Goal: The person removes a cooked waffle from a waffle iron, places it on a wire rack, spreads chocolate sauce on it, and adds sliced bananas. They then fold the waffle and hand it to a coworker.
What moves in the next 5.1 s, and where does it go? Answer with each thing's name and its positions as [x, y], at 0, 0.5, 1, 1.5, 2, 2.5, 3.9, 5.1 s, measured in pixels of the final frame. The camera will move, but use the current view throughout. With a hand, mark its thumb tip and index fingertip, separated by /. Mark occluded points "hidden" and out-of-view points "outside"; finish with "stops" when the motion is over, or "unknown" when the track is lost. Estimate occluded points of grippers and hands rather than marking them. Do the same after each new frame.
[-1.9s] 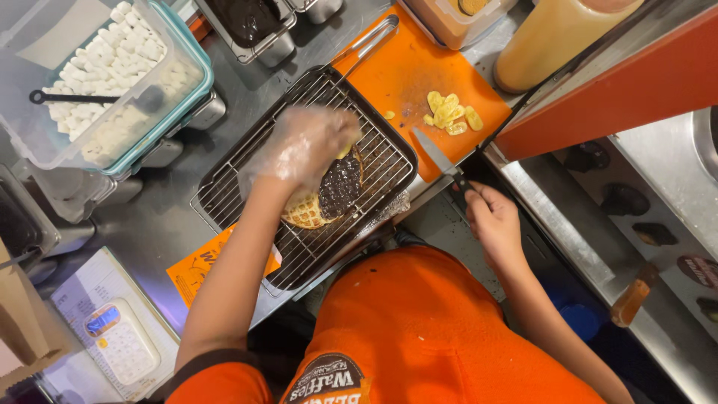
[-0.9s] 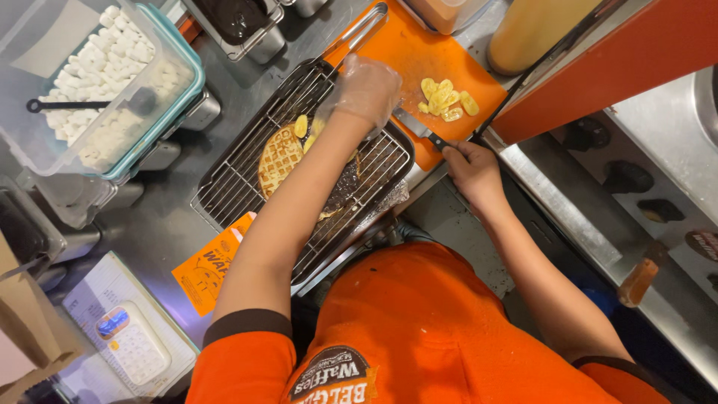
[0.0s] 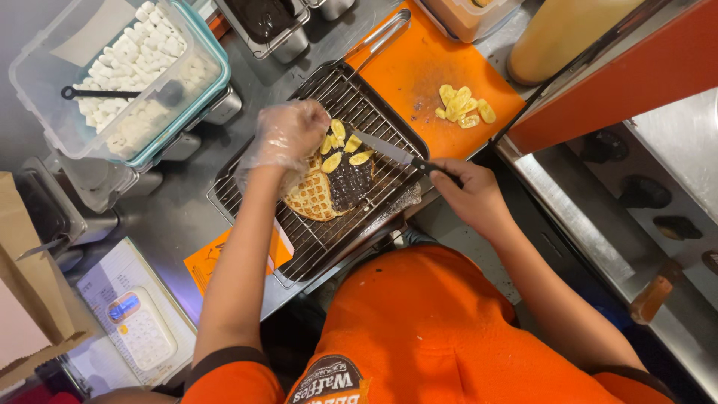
black-handled knife: [408, 159] [456, 175] [495, 184] [491, 162] [495, 154] [435, 191] [484, 176] [428, 200]
bunch of banana slices: [457, 103] [457, 103] [457, 103] [462, 105] [427, 69] [365, 170] [352, 170] [352, 170]
left hand: [324, 125]/[325, 122] [328, 122]/[324, 119] [358, 103]/[354, 103] [460, 108]/[457, 94] [436, 71]/[419, 84] [366, 164]/[354, 161] [368, 124]/[368, 116] [330, 171]/[328, 172]
right hand: [433, 174]/[426, 166] [478, 195]/[469, 188] [511, 209]/[498, 201] [508, 191]/[496, 184] [512, 186]/[500, 178] [461, 211]/[454, 200] [497, 201]/[486, 194] [455, 219]/[450, 207]

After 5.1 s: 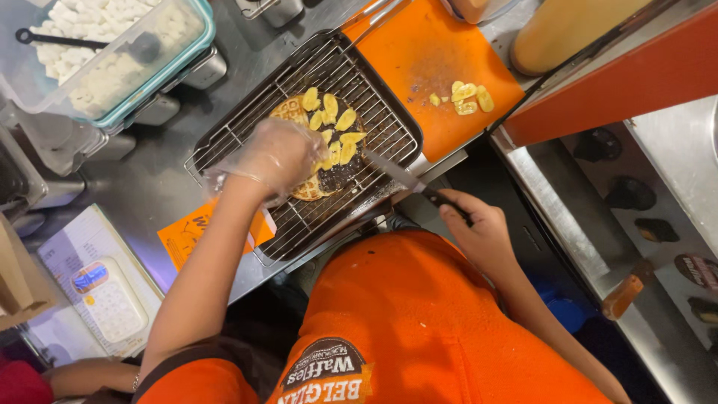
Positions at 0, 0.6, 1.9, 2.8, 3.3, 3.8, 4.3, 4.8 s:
black-handled knife: [417, 186] [370, 182] [487, 178] [470, 176] [468, 176] [491, 164] [495, 151] [493, 170]
left hand: [319, 148]/[317, 150] [314, 166]/[306, 167] [358, 137]/[359, 127] [345, 155]/[351, 148] [337, 164]/[336, 170] [369, 127]/[373, 126] [474, 106]/[485, 105] [452, 103]/[461, 100]
right hand: [443, 207]/[439, 195] [391, 199]/[388, 183] [496, 204]/[485, 197] [485, 204]/[476, 193] [481, 201]/[473, 191] [494, 193]/[485, 186] [500, 184]/[491, 174] [499, 200]/[491, 191]

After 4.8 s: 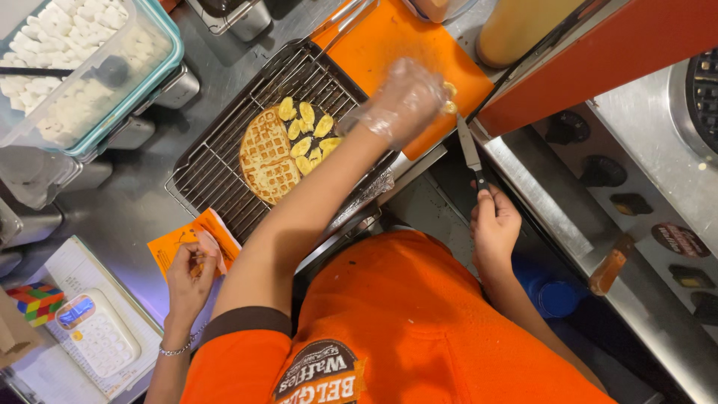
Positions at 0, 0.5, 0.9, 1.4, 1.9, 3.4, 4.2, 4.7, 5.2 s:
black-handled knife: [473, 162] [474, 164] [455, 164] [465, 157] [469, 147] [356, 140] [359, 137] [413, 115] [467, 162]
left hand: [427, 100]/[435, 96] [431, 110]/[440, 104] [316, 139]/[309, 135] [336, 99]/[335, 100] [446, 96]/[456, 92] [288, 101]/[284, 101] [295, 100]/[298, 103] [305, 87]/[312, 98] [265, 72]/[264, 67]
right hand: [482, 190]/[473, 182] [484, 194]/[476, 183] [470, 192]/[461, 183] [474, 185]/[463, 179] [477, 175]/[466, 169] [375, 159]/[367, 132] [374, 151]/[369, 128] [436, 145]/[431, 130] [484, 190]/[478, 184]

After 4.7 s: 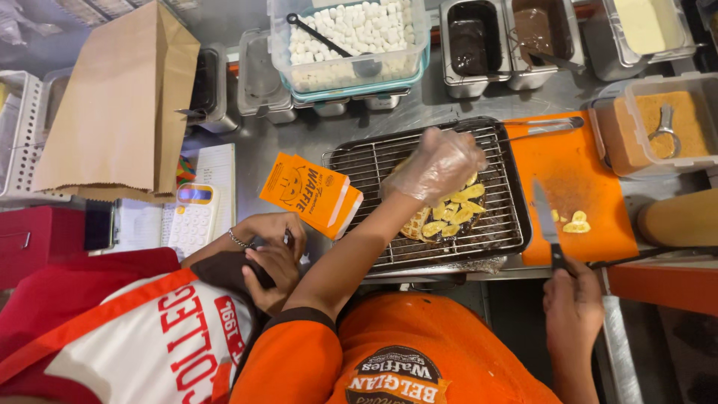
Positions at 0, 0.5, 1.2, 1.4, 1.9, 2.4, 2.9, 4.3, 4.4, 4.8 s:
black-handled knife: [551, 236] [566, 304] [570, 284] [557, 276] [493, 235] [514, 234] [568, 283] [565, 262] [529, 262] [494, 263]
oval banana slice: [579, 218] [579, 218] [579, 218] [579, 218] [579, 218] [579, 218] [579, 218] [569, 207] [521, 211] [470, 213]
left hand: [484, 161]/[483, 171] [485, 139]/[486, 135] [567, 232]/[570, 229] [555, 186]/[563, 186] [423, 165]/[425, 154] [455, 192]/[453, 184] [453, 191]/[456, 194] [513, 156]/[514, 155] [483, 153]/[487, 150] [456, 197]/[467, 189]
right hand: [558, 273]/[559, 258] [569, 339]/[564, 330] [569, 317]/[570, 310] [558, 310]/[567, 301] [513, 259]/[516, 240] [530, 258]/[536, 243] [572, 315]/[576, 307] [567, 294]/[565, 283] [544, 300]/[541, 288] [511, 293]/[509, 280]

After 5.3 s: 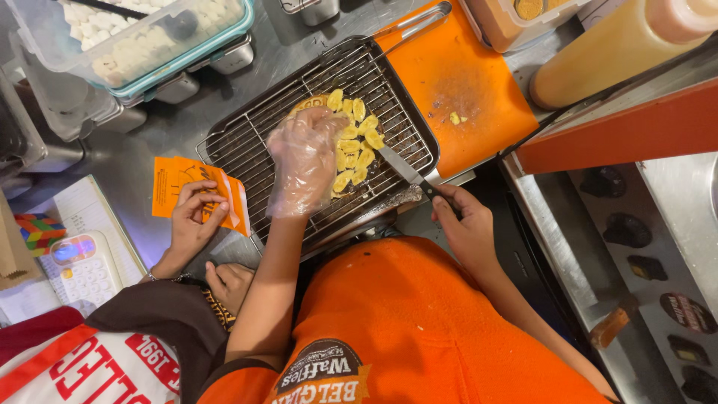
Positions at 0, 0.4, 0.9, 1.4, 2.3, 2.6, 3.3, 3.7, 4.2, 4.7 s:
black-handled knife: [415, 180] [412, 179] [454, 173] [430, 171] [462, 107] [457, 90] [477, 98] stops
waffle: [334, 145] [334, 145] [334, 145] [330, 144] [321, 130] [323, 131] [311, 149] stops
metal tongs: [414, 25] [414, 25] [414, 25] [414, 25] [414, 25] [414, 25] [391, 33] [431, 154] [575, 355] outside
oval banana slice: [374, 139] [369, 125] [369, 124] [369, 124] hidden hidden hidden hidden hidden hidden
left hand: [333, 138]/[349, 125] [333, 154]/[365, 138] [296, 144]/[293, 119] [313, 144]/[289, 121] [337, 130]/[309, 93] [343, 131]/[320, 93] [337, 209]/[305, 177] [352, 292]/[344, 263] [435, 381]/[441, 368] outside
right hand: [436, 201]/[431, 189] [432, 198]/[428, 189] [472, 199]/[469, 189] [451, 192]/[448, 180] [477, 132]/[483, 116] [476, 116]/[475, 95] [405, 43]/[391, 22] [443, 190]/[438, 163] [553, 375]/[560, 354] outside

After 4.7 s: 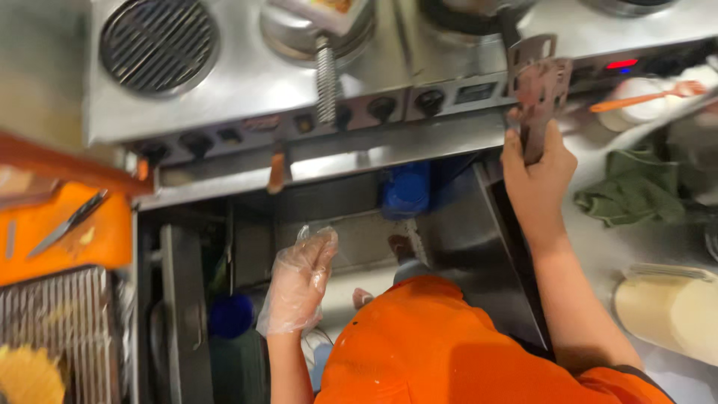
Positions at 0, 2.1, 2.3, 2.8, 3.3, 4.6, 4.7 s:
metal tongs: [536, 107] hidden [191, 242] [48, 322] hidden outside outside
left hand: [333, 244]/[333, 233] [324, 255]/[323, 252] [308, 286]/[305, 281] [278, 387]/[280, 376] [274, 354]/[274, 342] [292, 352]/[294, 346] [289, 354]/[290, 347]
right hand: [503, 130]/[513, 117] [344, 33]/outside [238, 239]/[214, 224] [63, 328]/[28, 291] [395, 265]/[394, 249] [68, 289]/[42, 317] [59, 298]/[29, 329]

